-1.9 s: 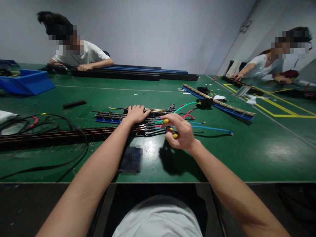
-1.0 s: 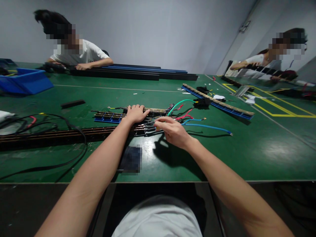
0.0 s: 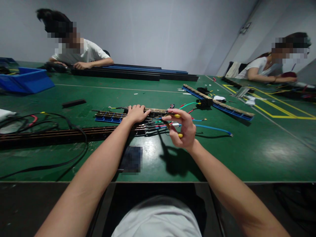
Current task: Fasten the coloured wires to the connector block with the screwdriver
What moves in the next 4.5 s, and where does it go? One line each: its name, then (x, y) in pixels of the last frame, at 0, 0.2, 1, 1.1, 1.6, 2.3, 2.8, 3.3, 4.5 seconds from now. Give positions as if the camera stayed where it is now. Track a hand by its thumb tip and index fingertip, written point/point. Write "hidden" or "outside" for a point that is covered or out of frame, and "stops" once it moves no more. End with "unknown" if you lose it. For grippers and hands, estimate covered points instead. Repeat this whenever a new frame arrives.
yellow-handled pliers: (173, 124) (169, 122) (172, 118) (176, 117) (169, 117) (175, 116) (182, 109) (177, 113) (185, 119)
right hand: (171, 129)/(172, 112) (166, 124)/(169, 111) (173, 121)/(172, 110) (176, 119)/(177, 108) (170, 121)/(169, 110) (174, 119)/(175, 106) (183, 114)/(182, 102) (178, 118)/(173, 107) (184, 119)/(184, 107)

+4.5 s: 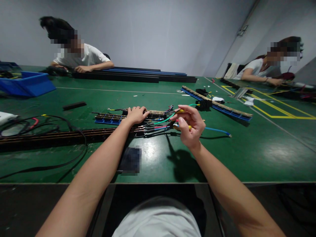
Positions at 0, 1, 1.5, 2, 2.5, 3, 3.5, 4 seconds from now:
yellow-handled pliers: (180, 119) (153, 144) (176, 121) (183, 112) (162, 137) (179, 116) (174, 120) (177, 116)
long blue wire: (208, 128) (199, 120) (204, 127) (205, 129) (208, 130) stops
right hand: (179, 119)/(179, 108) (153, 152)/(144, 144) (169, 127)/(170, 111) (178, 116)/(181, 103) (162, 139)/(150, 133) (176, 122)/(176, 106) (172, 126)/(168, 108) (177, 122)/(171, 105)

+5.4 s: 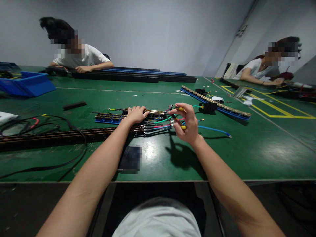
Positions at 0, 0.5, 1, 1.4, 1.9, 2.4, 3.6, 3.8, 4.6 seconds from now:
yellow-handled pliers: (179, 118) (167, 123) (153, 134) (174, 119) (168, 118) (162, 124) (177, 111) (173, 116) (191, 108)
right hand: (174, 121)/(175, 106) (161, 124)/(162, 113) (159, 136)/(145, 135) (169, 123)/(172, 107) (165, 123)/(163, 111) (165, 129)/(154, 119) (178, 118)/(174, 106) (175, 122)/(165, 113) (189, 111)/(193, 98)

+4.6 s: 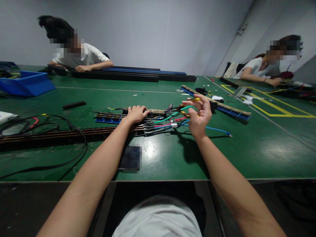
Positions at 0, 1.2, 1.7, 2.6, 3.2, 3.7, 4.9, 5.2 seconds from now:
yellow-handled pliers: (192, 107) (185, 109) (183, 116) (168, 120) (178, 114) (167, 121) (174, 116) (179, 111)
right hand: (189, 110)/(194, 97) (183, 109)/(186, 102) (180, 106)/(181, 108) (165, 122)/(161, 116) (178, 118)/(171, 107) (173, 123)/(160, 118) (175, 118)/(169, 111) (178, 118)/(175, 105)

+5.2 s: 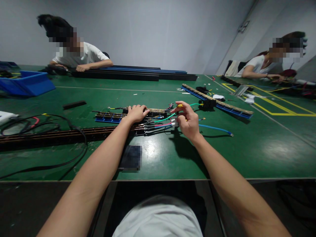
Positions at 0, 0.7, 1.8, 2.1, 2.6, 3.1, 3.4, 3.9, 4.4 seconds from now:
yellow-handled pliers: (180, 111) (185, 110) (158, 133) (159, 130) (185, 111) (161, 133) (175, 123) (179, 119) (157, 116)
long blue wire: (209, 126) (209, 126) (209, 126) (209, 126) (209, 126) (205, 107) (200, 119) (202, 121) (202, 121)
long red wire: hidden (180, 108) (179, 108) (180, 109) (180, 113) (180, 117) stops
right hand: (178, 117)/(175, 104) (187, 106)/(187, 97) (152, 144)/(149, 144) (156, 134)/(152, 130) (191, 104)/(186, 100) (154, 147)/(148, 146) (169, 124)/(166, 117) (179, 118)/(178, 110) (152, 111)/(152, 108)

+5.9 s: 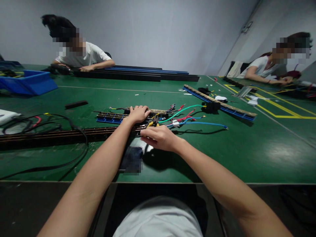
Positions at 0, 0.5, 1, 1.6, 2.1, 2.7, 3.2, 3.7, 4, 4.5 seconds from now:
yellow-handled pliers: (153, 124) (189, 101) (177, 112) (188, 103) (182, 107) (173, 118) (172, 119) (169, 116) (164, 117) (165, 116)
right hand: (142, 139)/(141, 138) (198, 93)/(194, 93) (170, 108)/(171, 111) (198, 94)/(192, 95) (184, 99)/(181, 100) (167, 115)/(165, 114) (167, 116)/(163, 113) (167, 117)/(168, 108) (164, 115)/(164, 112) (162, 116)/(162, 114)

